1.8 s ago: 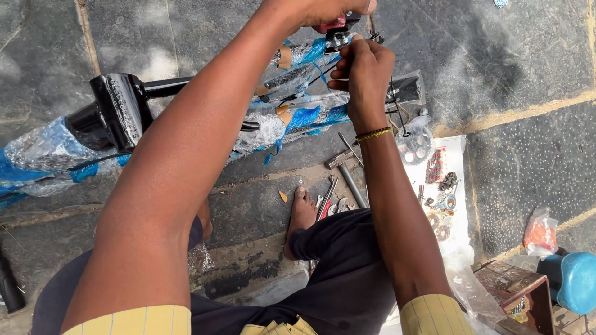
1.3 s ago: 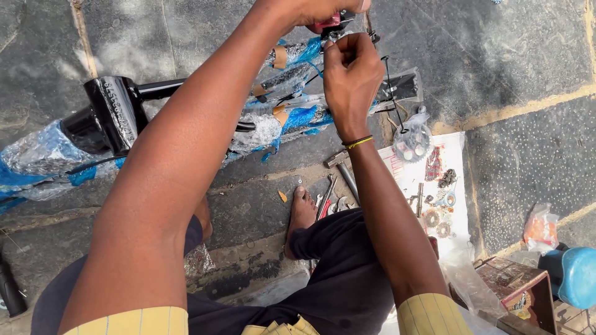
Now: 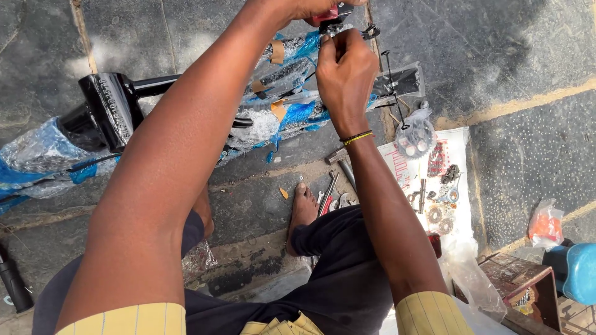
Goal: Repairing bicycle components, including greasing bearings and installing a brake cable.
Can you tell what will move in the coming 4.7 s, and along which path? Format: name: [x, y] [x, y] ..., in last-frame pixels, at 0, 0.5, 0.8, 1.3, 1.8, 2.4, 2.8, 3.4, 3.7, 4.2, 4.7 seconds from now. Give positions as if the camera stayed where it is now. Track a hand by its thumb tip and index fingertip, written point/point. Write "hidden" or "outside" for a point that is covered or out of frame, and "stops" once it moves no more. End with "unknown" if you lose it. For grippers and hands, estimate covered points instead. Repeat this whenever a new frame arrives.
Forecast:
long offset ring spanner: [327, 193] [327, 193] [327, 193] [327, 193] [327, 193] [327, 193] [327, 193] [327, 193] [343, 170] [346, 178] [402, 254]
small open-ended wrench: [319, 198] [319, 198] [319, 198] [319, 198] [319, 198] [319, 198] [319, 198] hidden hidden hidden [424, 252]
left hand: [347, 0]/[337, 17] outside/[334, 20] outside/[329, 22] outside/[341, 13] [356, 120]/[345, 120] [311, 183]/[307, 176] [304, 156]/[301, 142] [314, 154]/[307, 139] [318, 156]/[312, 140] [317, 148]/[310, 134] [392, 222]/[384, 195]
right hand: [328, 37]/[334, 46] [329, 33]/[338, 46] [330, 31]/[335, 45] [350, 31]/[343, 45] [460, 158]/[456, 160] [310, 192]/[313, 191] [310, 185]/[318, 186] [312, 186]/[320, 184] [334, 180]/[338, 176] [342, 185]/[345, 188] [415, 256]/[386, 257]

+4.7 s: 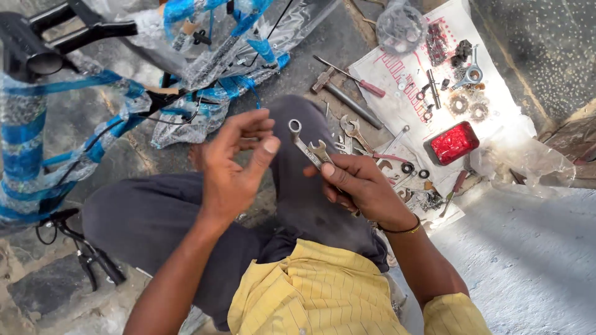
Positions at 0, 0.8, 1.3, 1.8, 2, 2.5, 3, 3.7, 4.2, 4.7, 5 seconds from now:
long offset ring spanner: [321, 166] [292, 184] [266, 170] [273, 150] [271, 154] [293, 140] [288, 142] [282, 120] outside outside outside
small open-ended wrench: [325, 156] [216, 183] [232, 197] [214, 178] [130, 190] outside hidden hidden hidden hidden hidden
left hand: [271, 138]/[265, 116] [213, 163]/[213, 156] [230, 197]/[227, 190] [212, 178]/[214, 162] [147, 150]/[153, 129] outside outside outside outside outside outside
right hand: [326, 163]/[308, 172] [281, 187]/[275, 187] [263, 184]/[261, 182] [269, 165]/[263, 163] [268, 169]/[257, 158] [290, 150]/[280, 139] [287, 153]/[279, 142] [283, 123]/[268, 114] outside outside outside

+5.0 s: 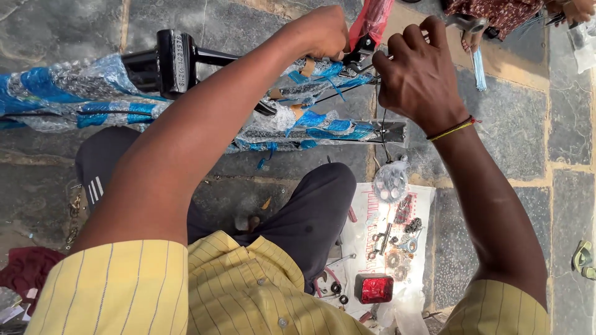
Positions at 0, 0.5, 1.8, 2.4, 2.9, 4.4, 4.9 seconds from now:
long offset ring spanner: [419, 45] [430, 72] [418, 79] [438, 74] [404, 68] [419, 65] [402, 73]
left hand: [335, 54]/[337, 46] [340, 58]/[353, 49] [342, 60]/[350, 51] [344, 59]/[363, 55] [357, 64]/[363, 57] [349, 64]/[359, 62] [352, 53]/[351, 56]
right hand: [389, 68]/[383, 64] [400, 83]/[392, 78] [389, 87]/[380, 73] [392, 93]/[389, 86] [404, 89]/[401, 75] [393, 85]/[392, 78] [401, 90]/[389, 83]

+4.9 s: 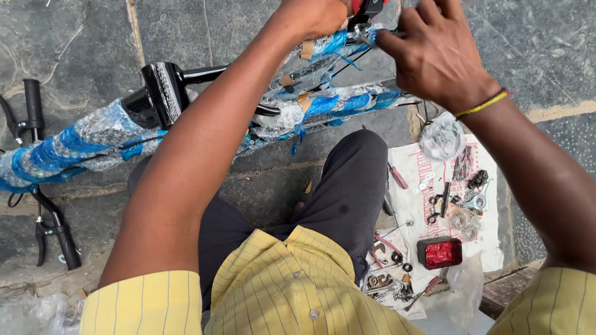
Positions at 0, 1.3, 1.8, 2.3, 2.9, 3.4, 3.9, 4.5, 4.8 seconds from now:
long offset ring spanner: [396, 28] [376, 32] [425, 52] [439, 27] [410, 30] [386, 33] [421, 60] [412, 49] outside
right hand: [397, 48]/[383, 44] [401, 44]/[387, 32] [389, 69]/[377, 62] [396, 55]/[381, 45] [392, 40]/[382, 32] [394, 48]/[382, 39] [389, 70]/[375, 64] [384, 58]/[373, 54] [379, 37]/[378, 29]

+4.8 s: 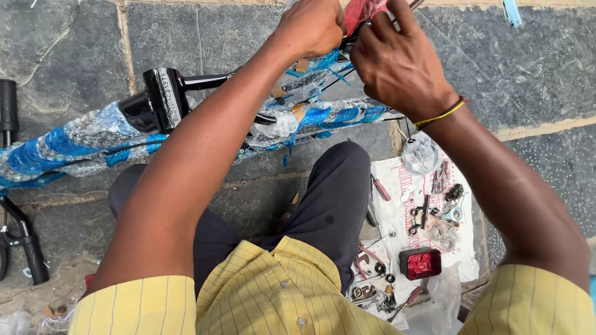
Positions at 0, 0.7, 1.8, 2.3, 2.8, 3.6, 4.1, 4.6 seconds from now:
long offset ring spanner: [396, 20] [387, 14] [404, 23] [390, 61] [433, 97] [364, 87] [362, 85] [429, 45]
left hand: [330, 36]/[345, 32] [348, 28]/[342, 25] [326, 43]/[339, 39] [327, 41]/[337, 39] [327, 38]/[339, 36] [333, 57]/[344, 47] [333, 53]/[346, 52] [323, 49]/[339, 48]
right hand: [375, 56]/[374, 49] [401, 16]/[395, 11] [365, 64]/[376, 56] [365, 65]/[366, 62] [399, 95]/[398, 92] [378, 90]/[368, 83] [383, 96]/[371, 86] [389, 77]/[381, 64]

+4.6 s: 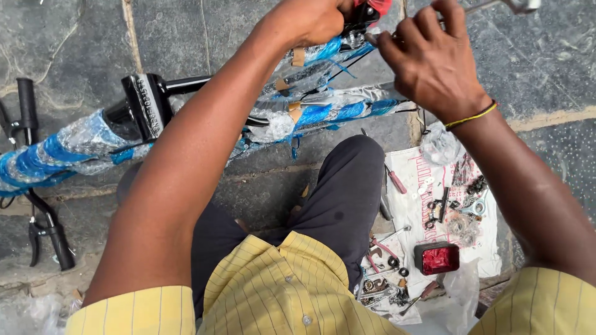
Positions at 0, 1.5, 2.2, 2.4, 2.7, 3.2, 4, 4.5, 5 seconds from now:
long offset ring spanner: [447, 19] [453, 29] [416, 34] [437, 26] [431, 60] [376, 62] [455, 51] [397, 68] [416, 49]
left hand: [331, 24]/[348, 22] [347, 18]/[355, 22] [345, 19]/[360, 21] [342, 23]/[359, 23] [344, 19]/[356, 18] [346, 22]/[355, 25] [347, 20]/[355, 24] [349, 23]/[357, 27] [347, 19]/[361, 18]
right hand: [399, 57]/[390, 42] [400, 58]/[384, 51] [409, 56]/[397, 45] [395, 62]/[388, 48] [392, 75]/[382, 67] [389, 71]/[381, 61] [405, 67]/[393, 62] [399, 73]/[390, 67] [397, 66]/[388, 50]

